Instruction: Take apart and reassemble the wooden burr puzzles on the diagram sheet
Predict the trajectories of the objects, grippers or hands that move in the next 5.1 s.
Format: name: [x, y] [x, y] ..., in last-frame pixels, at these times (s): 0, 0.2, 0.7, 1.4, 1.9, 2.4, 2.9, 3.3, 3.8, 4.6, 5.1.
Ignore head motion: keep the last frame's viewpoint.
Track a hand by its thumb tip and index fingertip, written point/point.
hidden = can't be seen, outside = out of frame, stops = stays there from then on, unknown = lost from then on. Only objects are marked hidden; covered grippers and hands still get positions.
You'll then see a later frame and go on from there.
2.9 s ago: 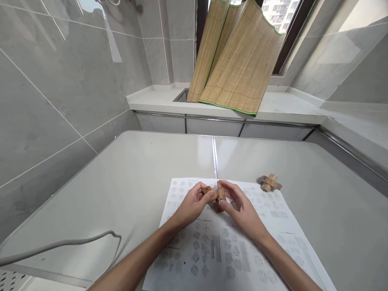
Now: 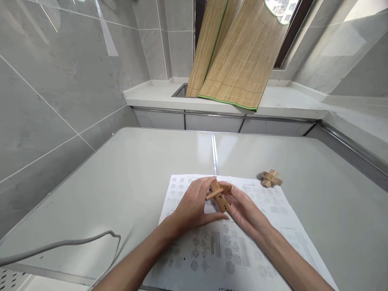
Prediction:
reddish wooden cross burr puzzle: [219, 195] [218, 196] [217, 197] [249, 176] [253, 177] [249, 176] stops
left hand: [228, 216]/[220, 181] [224, 211]/[220, 180] [223, 209]/[220, 180] [212, 194]/[210, 174] [208, 192]/[209, 176] [207, 193]/[212, 186] [205, 195]/[210, 195] [204, 188]/[207, 190] [184, 167]/[185, 172] [171, 162]/[159, 166] [171, 164]/[161, 167]
right hand: [230, 186]/[219, 184] [229, 187]/[218, 185] [223, 197]/[213, 187] [239, 180]/[257, 168] [243, 181]/[260, 170] [226, 196]/[225, 201] [222, 198]/[222, 204] [222, 195]/[222, 202] [224, 192]/[221, 197] [222, 191]/[222, 198] [220, 192]/[221, 200]

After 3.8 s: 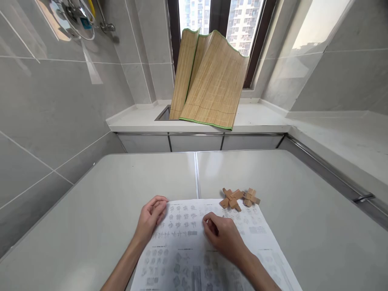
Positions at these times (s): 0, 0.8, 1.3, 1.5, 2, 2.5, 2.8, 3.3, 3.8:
light wooden block burr puzzle: [250, 197] [250, 197] [250, 197] [250, 197] [250, 197] [250, 197] [247, 198] [258, 187] [227, 213]
left hand: [166, 202]/[168, 205] [155, 195]/[142, 201] [156, 196]/[145, 202] [155, 196]/[145, 202] [155, 196]/[145, 201] [155, 196]/[145, 201] [156, 196]/[146, 201] [158, 194]/[147, 201] [176, 202]/[168, 208]
right hand: [206, 223]/[205, 229] [205, 222]/[205, 229] [203, 223]/[205, 231] [203, 222]/[204, 230] [203, 222]/[204, 229] [241, 198]/[240, 200] [251, 189]/[254, 190] [264, 184]/[260, 184] [233, 203]/[222, 206]

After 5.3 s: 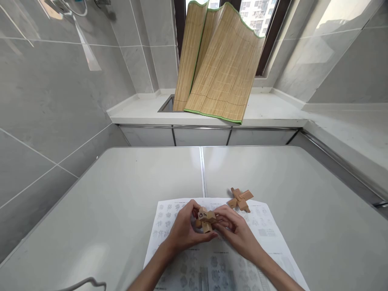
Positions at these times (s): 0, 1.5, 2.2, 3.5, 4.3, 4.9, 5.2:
light wooden block burr puzzle: [205, 220] [200, 214] [208, 216] [218, 221] [208, 231] [185, 210] [171, 199]
left hand: [217, 236]/[201, 217] [208, 214]/[207, 210] [208, 218]/[210, 215] [202, 213]/[196, 218] [219, 248]/[217, 215] [191, 209]/[190, 207] [177, 196]/[174, 198]
right hand: [214, 222]/[209, 217] [214, 219]/[214, 209] [214, 222]/[213, 219] [227, 223]/[231, 229] [218, 228]/[215, 231] stops

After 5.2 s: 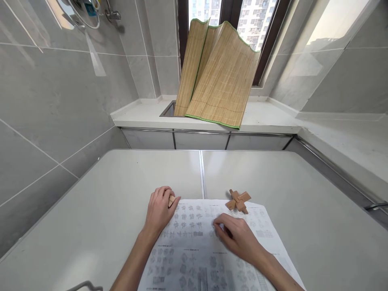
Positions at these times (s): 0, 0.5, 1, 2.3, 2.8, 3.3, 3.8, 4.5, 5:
reddish wooden cross burr puzzle: [238, 201] [238, 201] [238, 201] [235, 200] [221, 228] [214, 230] [208, 217] [213, 224] [211, 222]
light wooden block burr puzzle: [172, 200] [163, 203] stops
left hand: [178, 197]/[175, 199] [200, 214]/[201, 215] [210, 227]/[212, 229] [208, 225]/[210, 227] [221, 254]/[214, 207] [219, 239]/[217, 211] [207, 219]/[206, 202] [215, 235]/[215, 209] [214, 232]/[213, 206]
right hand: [219, 226]/[216, 230] [219, 225]/[217, 230] [228, 212]/[226, 213] [239, 206]/[234, 210] [232, 226]/[236, 237] [230, 223]/[223, 230] [215, 230]/[219, 233] [212, 237]/[226, 250] [213, 235]/[229, 248]

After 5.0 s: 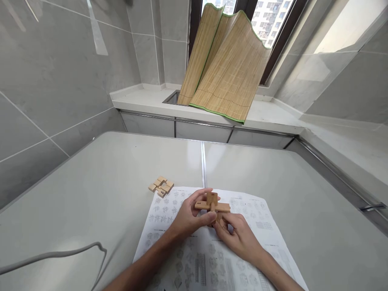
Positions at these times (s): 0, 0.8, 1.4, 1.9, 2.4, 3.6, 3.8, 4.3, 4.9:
reddish wooden cross burr puzzle: [213, 207] [211, 209] [199, 218] [213, 203] [213, 202] hidden hidden hidden hidden
flat notched wooden puzzle piece: hidden hidden [201, 192] [191, 190] [191, 198] [176, 196] stops
flat slotted wooden puzzle piece: hidden hidden hidden hidden hidden [206, 209] [199, 203] [203, 212] [203, 214]
flat notched wooden puzzle piece: hidden hidden hidden hidden hidden [217, 205] [229, 196] [222, 217] [221, 213]
left hand: [217, 215]/[215, 192] [217, 221]/[213, 191] [202, 195]/[196, 178] [199, 197]/[189, 174] [196, 201]/[194, 185] [211, 227]/[211, 191] [206, 219]/[205, 186] [210, 230]/[212, 193] [211, 228]/[217, 197]
right hand: [213, 221]/[228, 235] [213, 222]/[222, 235] [214, 219]/[210, 221] [226, 200]/[222, 208] [227, 199]/[223, 207] [227, 199]/[220, 202] [239, 190]/[232, 196] [227, 199]/[222, 205] [226, 201]/[222, 199]

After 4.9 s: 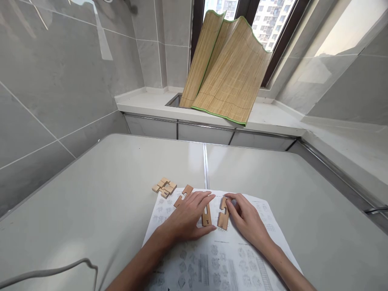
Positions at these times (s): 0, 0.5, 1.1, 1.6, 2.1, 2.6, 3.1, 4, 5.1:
flat slotted wooden puzzle piece: [206, 214] [207, 213] [195, 205] [185, 199] stops
flat notched wooden puzzle piece: [223, 213] [216, 213] [203, 198] [195, 200] stops
left hand: [214, 228]/[219, 197] [218, 232]/[226, 213] [199, 209]/[210, 205] [206, 220]/[213, 225] [207, 223]/[213, 227] [207, 222]/[213, 227] [207, 222]/[214, 226] [206, 222]/[214, 227] [177, 182]/[167, 172]
right hand: [228, 201]/[224, 200] [228, 206]/[221, 201] [224, 205]/[220, 202] [222, 206]/[219, 210] stops

